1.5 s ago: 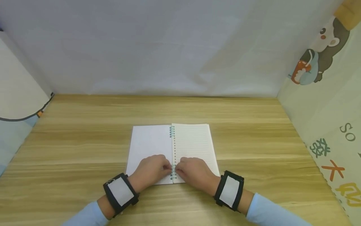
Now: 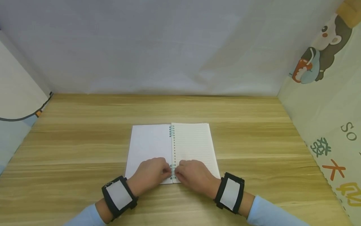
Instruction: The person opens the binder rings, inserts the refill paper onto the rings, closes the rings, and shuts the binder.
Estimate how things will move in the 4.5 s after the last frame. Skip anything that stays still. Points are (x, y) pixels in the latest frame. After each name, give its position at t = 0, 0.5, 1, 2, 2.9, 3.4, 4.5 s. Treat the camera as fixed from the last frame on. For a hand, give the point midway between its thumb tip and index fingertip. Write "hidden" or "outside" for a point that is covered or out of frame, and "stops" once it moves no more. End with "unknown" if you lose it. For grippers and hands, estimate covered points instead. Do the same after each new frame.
left hand: (169, 171) (169, 175) (169, 175) (159, 171) (135, 150) (134, 149) (167, 175)
right hand: (175, 170) (176, 174) (175, 174) (186, 149) unknown

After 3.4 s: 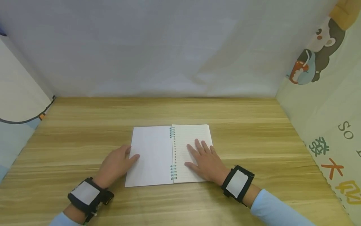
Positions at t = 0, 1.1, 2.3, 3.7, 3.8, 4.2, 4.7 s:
left hand: (135, 150) (168, 175) (131, 164) (134, 140) (135, 139) (138, 136) (143, 135)

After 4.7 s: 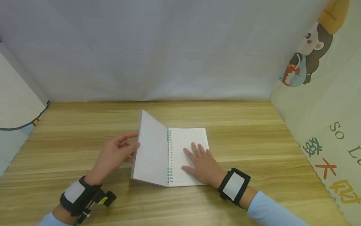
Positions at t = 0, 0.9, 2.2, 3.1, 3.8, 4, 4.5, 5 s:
purple ring binder notebook: (170, 155) (176, 154) (185, 156) (188, 153) (191, 153) stops
left hand: (139, 138) (155, 134) (175, 133) (182, 138) (182, 148) (182, 150) (183, 155) (183, 159)

